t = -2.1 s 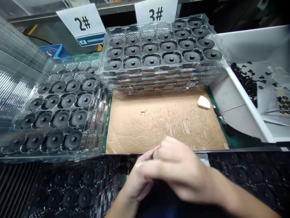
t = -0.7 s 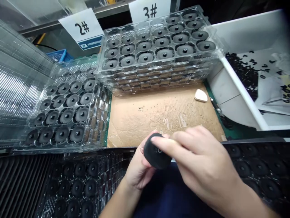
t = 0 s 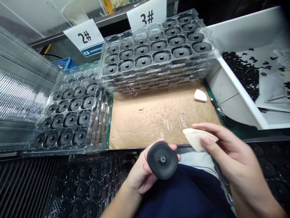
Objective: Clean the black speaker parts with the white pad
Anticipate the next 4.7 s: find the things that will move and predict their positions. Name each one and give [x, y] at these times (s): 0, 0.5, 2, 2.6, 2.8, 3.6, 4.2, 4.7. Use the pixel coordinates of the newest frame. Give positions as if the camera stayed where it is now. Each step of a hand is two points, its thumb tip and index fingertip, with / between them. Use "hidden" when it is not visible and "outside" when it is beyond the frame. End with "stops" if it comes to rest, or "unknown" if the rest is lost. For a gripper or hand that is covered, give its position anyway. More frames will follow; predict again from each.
black round speaker part: [162, 160] hidden [156, 157] [154, 148] [150, 148] [155, 154] [141, 154] [137, 152]
white wedge-shaped pad: [198, 139] hidden [151, 151] [146, 144] [149, 152] [138, 160] [155, 128] [155, 128]
right hand: [193, 140]/[185, 131] [163, 159]/[147, 161] [169, 157]/[155, 149] [161, 153]/[150, 141] [149, 151]/[138, 147] [149, 155]/[137, 156] [163, 132]/[160, 122] [164, 144]/[160, 134]

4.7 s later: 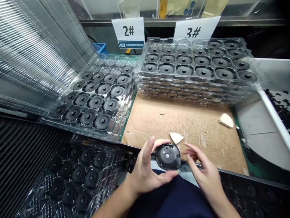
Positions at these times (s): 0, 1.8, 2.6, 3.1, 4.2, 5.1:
black round speaker part: [168, 156] [198, 39] [199, 43] stops
black round speaker part: hidden hidden hidden hidden [216, 158] [145, 142]
left hand: [171, 173]/[154, 140] [204, 31]/[200, 30] unknown

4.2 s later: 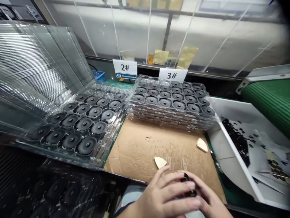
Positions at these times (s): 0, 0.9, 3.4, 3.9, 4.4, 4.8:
white wedge-shaped pad: [160, 162] [160, 162] [181, 182] [197, 185] [160, 188] [195, 197]
black round speaker part: [189, 185] [128, 170] hidden [172, 203] [169, 201] [166, 200]
left hand: [183, 213]/[195, 197] [121, 179]/[132, 159] unknown
right hand: [191, 200]/[178, 176] [158, 190]/[150, 177] [188, 195]/[173, 193] [192, 188]/[186, 175] [179, 199]/[161, 195] [196, 194]/[190, 184]

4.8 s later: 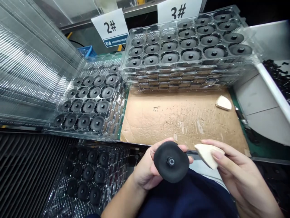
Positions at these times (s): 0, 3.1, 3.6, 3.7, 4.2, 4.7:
white wedge-shaped pad: [209, 154] [167, 153] [179, 153] [191, 145] [171, 140] [176, 158]
black round speaker part: [171, 162] [172, 163] [164, 142] [167, 144] [173, 156] [174, 164]
left hand: [159, 171]/[172, 140] [173, 160]/[176, 142] [157, 146]/[164, 131] [162, 147]/[167, 132] [180, 157]/[178, 142] [183, 162]/[182, 147]
right hand: [211, 152]/[202, 143] [185, 154]/[167, 145] [180, 149]/[176, 144] [190, 145]/[185, 138] [178, 150]/[166, 141] [187, 159]/[166, 159]

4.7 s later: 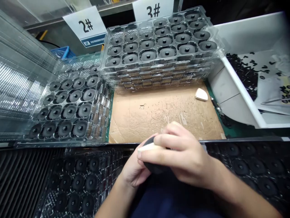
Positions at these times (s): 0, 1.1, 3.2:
white wedge-shaped pad: [149, 149] [146, 154] [156, 133]
right hand: [160, 148]/[143, 152] [166, 155]/[149, 154] [171, 140]/[155, 137]

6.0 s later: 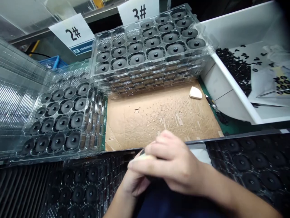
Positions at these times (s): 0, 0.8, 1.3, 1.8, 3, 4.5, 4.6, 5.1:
white wedge-shaped pad: [143, 158] [162, 123] stops
black round speaker part: [150, 163] [161, 152] [163, 156] [172, 170] [266, 180] hidden hidden hidden
left hand: [155, 159]/[160, 150] [167, 167]/[135, 138] [169, 170]/[142, 131] [180, 190]/[154, 131] [198, 167]/[193, 157] [140, 135]/[144, 132] [137, 128]/[139, 125] [140, 128]/[143, 124]
right hand: [153, 152]/[136, 153] [176, 139]/[170, 132] [175, 158]/[170, 153] [181, 179]/[182, 178] [274, 175]/[270, 175] outside/[275, 104] unknown

